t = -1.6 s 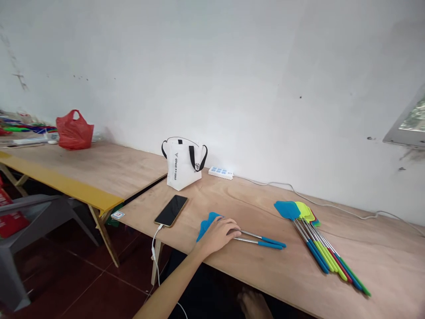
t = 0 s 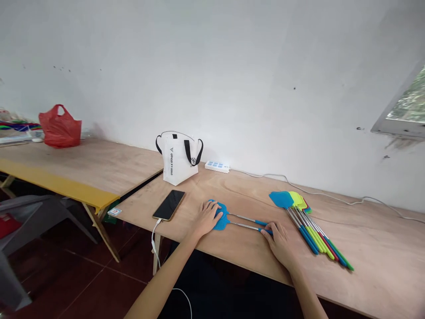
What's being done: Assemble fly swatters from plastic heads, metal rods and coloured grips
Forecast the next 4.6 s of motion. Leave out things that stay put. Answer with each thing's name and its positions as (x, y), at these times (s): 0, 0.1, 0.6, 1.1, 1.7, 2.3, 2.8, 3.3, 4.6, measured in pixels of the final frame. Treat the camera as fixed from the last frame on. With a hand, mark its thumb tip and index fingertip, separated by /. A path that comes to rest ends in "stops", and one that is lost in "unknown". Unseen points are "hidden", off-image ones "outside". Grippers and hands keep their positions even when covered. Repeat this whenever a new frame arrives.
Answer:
stack of blue swatter heads: (220, 216) (220, 216) (220, 217) (221, 217) (221, 210) (265, 187) (278, 195) (276, 198) (281, 198)
metal rods with blue grips: (252, 225) (252, 225) (254, 224) (255, 226) (256, 225) (290, 218) (301, 225) (294, 225) (299, 227)
right hand: (264, 230)/(266, 233) (264, 230)/(266, 232) (266, 230)/(264, 224) (264, 230)/(265, 229) (265, 230)/(263, 231) (296, 226)/(295, 225) (308, 232)/(310, 233) (295, 231)/(298, 232) (299, 231)/(308, 229)

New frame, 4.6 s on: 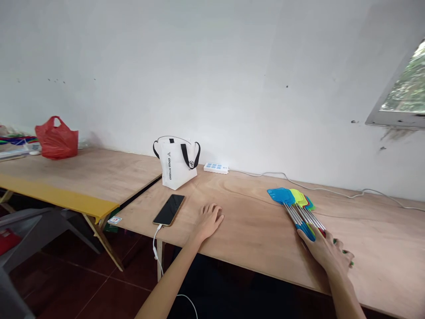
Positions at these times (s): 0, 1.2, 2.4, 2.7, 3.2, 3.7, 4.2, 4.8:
stack of blue swatter heads: (280, 196) (277, 196) (277, 196) (277, 196) (277, 196) (275, 197) (260, 202) (228, 225)
metal rods with blue grips: (299, 223) (296, 224) (296, 224) (296, 224) (296, 224) (293, 225) (286, 228) (266, 235)
left hand: (222, 216)/(222, 212) (222, 215)/(222, 211) (223, 215)/(222, 211) (222, 216)/(222, 211) (222, 215)/(222, 211) (222, 216)/(222, 211) (222, 215)/(222, 211) (230, 223)/(227, 209)
right hand: (300, 228)/(309, 225) (279, 225)/(280, 215) unknown

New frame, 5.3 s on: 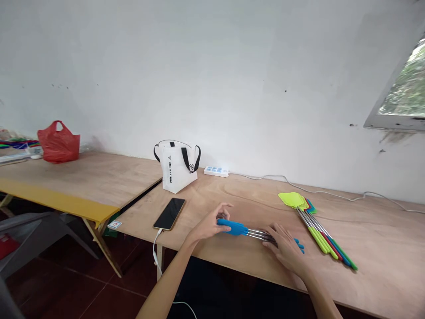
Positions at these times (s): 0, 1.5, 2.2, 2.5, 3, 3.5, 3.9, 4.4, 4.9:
stack of blue swatter heads: (232, 228) (244, 236) (241, 229) (243, 229) (244, 235) (245, 243) (269, 276) (270, 292) (276, 291)
metal rods with blue grips: (269, 237) (269, 235) (269, 234) (272, 234) (267, 234) (269, 222) (270, 214) (274, 220) (271, 221)
left hand: (232, 232)/(234, 209) (239, 227)/(258, 216) (235, 218)/(252, 210) (237, 215)/(255, 214) (242, 226)/(256, 210) (249, 241)/(257, 218) outside/(287, 267) outside/(296, 296) outside/(296, 290)
right hand: (266, 242)/(259, 233) (264, 237)/(255, 226) (264, 236)/(253, 229) (267, 234)/(257, 230) (267, 236)/(254, 232) (264, 235)/(255, 223) (274, 217)/(262, 217) (269, 221)/(264, 221) (267, 222)/(263, 225)

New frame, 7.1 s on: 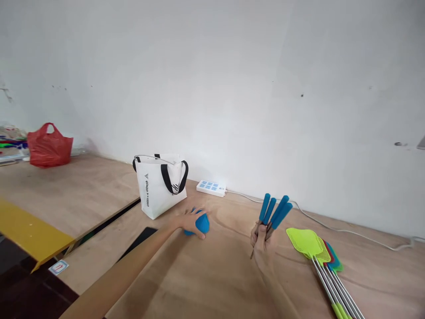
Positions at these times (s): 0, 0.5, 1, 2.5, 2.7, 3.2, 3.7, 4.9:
stack of blue swatter heads: (199, 223) (197, 226) (197, 226) (197, 226) (197, 226) (200, 219) (204, 209) (208, 212)
metal rods with blue grips: (262, 234) (262, 223) (255, 224) (241, 277) (242, 265) (240, 250) stops
left hand: (204, 238)/(208, 209) (269, 207)/(272, 200) (268, 218)/(276, 216) (229, 281)/(251, 285) (213, 247)/(213, 219) (210, 231)/(208, 214) (212, 218)/(209, 204) (212, 221)/(210, 211)

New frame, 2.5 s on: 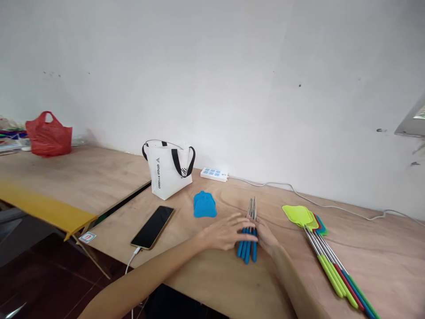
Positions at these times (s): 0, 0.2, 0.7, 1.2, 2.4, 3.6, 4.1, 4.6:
stack of blue swatter heads: (205, 205) (205, 204) (207, 199) (209, 191) (214, 192) (204, 201) stops
metal rods with blue grips: (249, 231) (248, 227) (245, 219) (245, 216) (247, 218) (241, 224) stops
stack of lime swatter heads: (299, 215) (299, 215) (299, 215) (299, 215) (299, 215) (293, 216) (279, 195) (209, 250)
metal rods with lime grips: (326, 263) (326, 263) (326, 263) (326, 263) (326, 263) (313, 248) (311, 250) (252, 262)
left hand: (236, 242)/(255, 243) (220, 221)/(219, 199) (216, 209)/(212, 196) (216, 199)/(213, 188) (217, 202)/(214, 194) (264, 251)/(264, 236) (259, 238)/(258, 230) unknown

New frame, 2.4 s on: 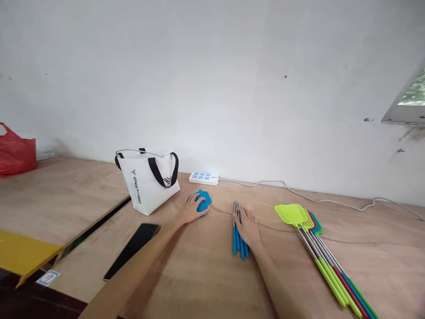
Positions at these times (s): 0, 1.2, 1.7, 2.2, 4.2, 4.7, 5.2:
stack of blue swatter heads: (203, 201) (184, 224) stops
metal rods with blue grips: (239, 231) (232, 244) stops
stack of lime swatter heads: (293, 214) (289, 217) (273, 197) (197, 280) (141, 254) (204, 212) hidden
metal rods with lime grips: (323, 265) (311, 250) (310, 256) (247, 289) hidden hidden (285, 260)
left hand: (208, 210)/(206, 201) (261, 264)/(260, 245) (255, 250)/(254, 238) unknown
right hand: (236, 214)/(236, 210) (306, 243)/(305, 239) (292, 234)/(286, 226) (235, 292)/(221, 292) unknown

